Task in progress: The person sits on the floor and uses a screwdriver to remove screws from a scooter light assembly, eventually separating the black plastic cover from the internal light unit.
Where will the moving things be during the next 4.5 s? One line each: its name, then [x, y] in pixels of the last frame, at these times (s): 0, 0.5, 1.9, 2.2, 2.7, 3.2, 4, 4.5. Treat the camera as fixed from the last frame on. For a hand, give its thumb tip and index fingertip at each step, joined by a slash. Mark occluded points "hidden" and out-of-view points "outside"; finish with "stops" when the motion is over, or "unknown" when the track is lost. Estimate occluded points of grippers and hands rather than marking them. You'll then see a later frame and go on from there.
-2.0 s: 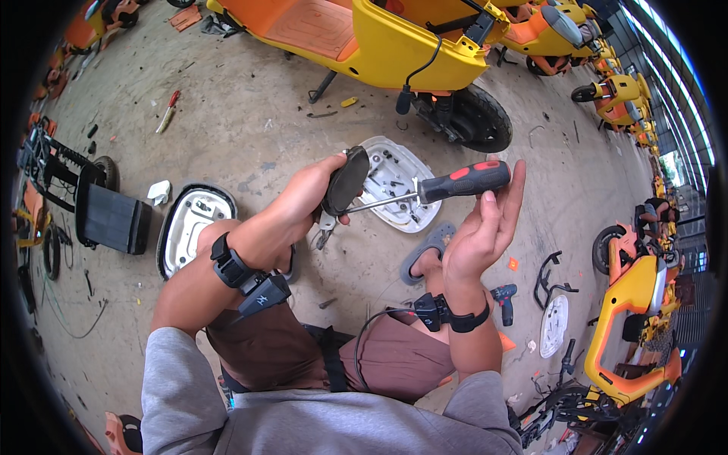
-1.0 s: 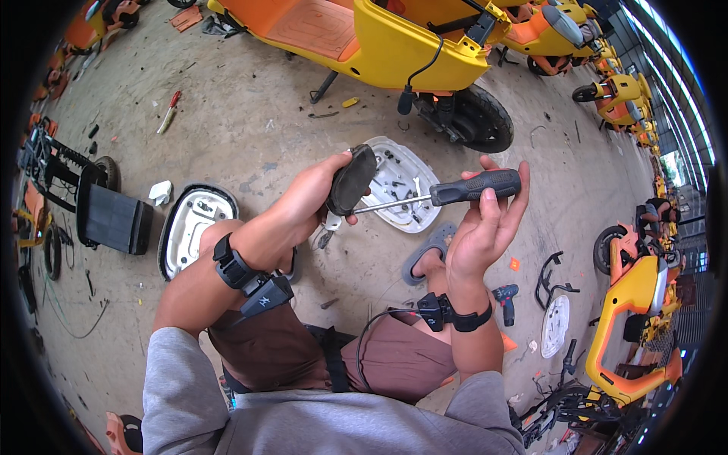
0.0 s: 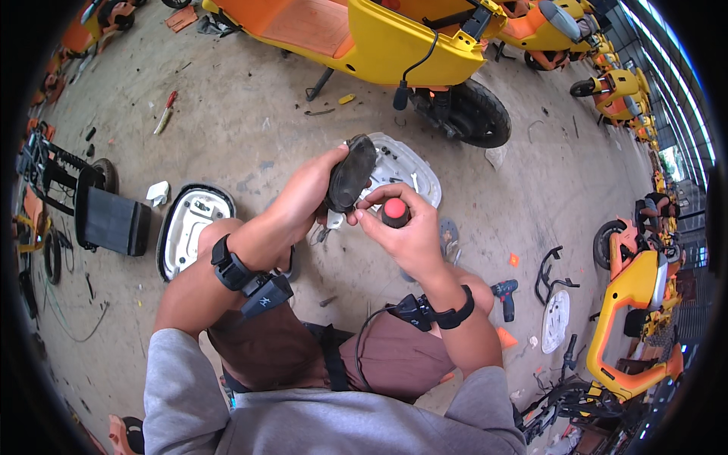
black and red screwdriver: [395, 213] [394, 208] [459, 210] [461, 212] [460, 209] [460, 206] [388, 239] hidden
black oval plastic light cover: [351, 174] [355, 172] [366, 188] [364, 188] [381, 199] [390, 220] [372, 187] [371, 176]
white and chrome oval light unit: [334, 215] [340, 213] [382, 154] [385, 152] [381, 168] [379, 179] [357, 156] [341, 152]
left hand: [343, 149]/[366, 173] [349, 141]/[362, 164] [354, 157]/[391, 171] [353, 153]/[388, 172] [373, 175]/[388, 167] [384, 223]/[384, 170] [382, 173]/[373, 155] [369, 165]/[360, 153]
right hand: [362, 211]/[369, 200] [362, 208]/[367, 201] [425, 186]/[440, 186] [427, 190]/[442, 188] [431, 186]/[444, 182] [436, 182]/[451, 176] [386, 212]/[391, 211] [369, 237]/[373, 237]

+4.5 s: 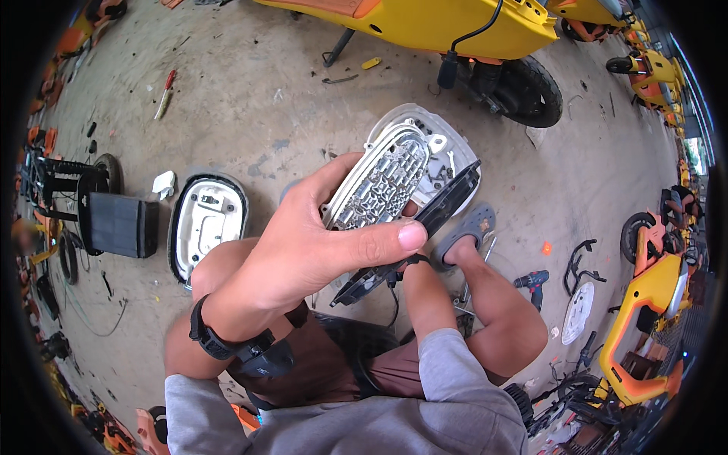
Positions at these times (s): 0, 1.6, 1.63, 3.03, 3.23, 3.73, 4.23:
white and chrome oval light unit: [378, 184] [407, 180] stops
left hand: [428, 231]/[403, 172] [458, 210]/[436, 172] [457, 211]/[435, 175] [451, 208]/[428, 173] stops
right hand: [399, 219]/[403, 220] [445, 247]/[435, 247] [444, 247]/[434, 247] [437, 244]/[426, 242] [436, 243]/[426, 242] [435, 244]/[425, 244] [431, 244]/[428, 247]

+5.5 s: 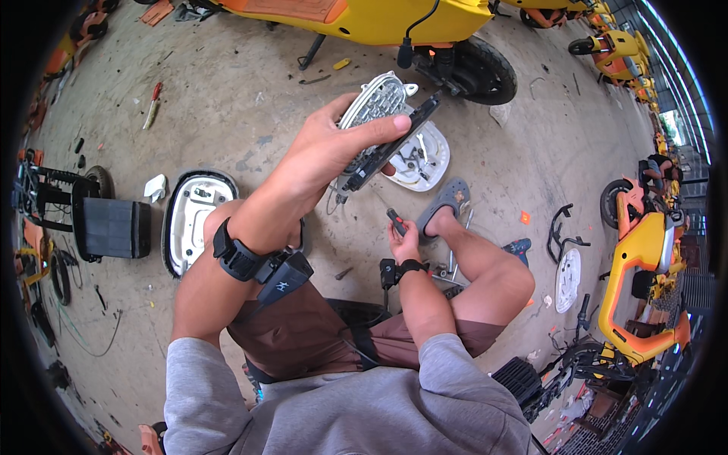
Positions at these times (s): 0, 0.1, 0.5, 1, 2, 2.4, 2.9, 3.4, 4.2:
black and red screwdriver: [395, 220] [394, 219] [390, 220] [446, 152] [473, 154] [484, 157] [485, 160] [478, 154] [440, 171]
black oval plastic light cover: [391, 143] [389, 143] [388, 141] [397, 143] [441, 143] [450, 147] [452, 148] [446, 138] [409, 173]
white and chrome oval light unit: [373, 109] [371, 109] [370, 109] [375, 115] [369, 124] [378, 127] [380, 128] [363, 126] [384, 148]
left hand: [408, 119]/[391, 110] [407, 119]/[391, 110] [403, 115]/[389, 105] [403, 126]/[388, 103] [351, 101]/[386, 106] [352, 104]/[397, 110] [354, 102]/[396, 107] [341, 103]/[379, 108] [374, 125]/[395, 133]
right hand: [405, 220]/[401, 221] [404, 221]/[400, 221] [401, 215]/[398, 219] [454, 125]/[443, 113] [485, 122]/[429, 101] [495, 129]/[437, 106] [497, 132]/[441, 108] [490, 124]/[443, 106] [440, 127]/[418, 129]

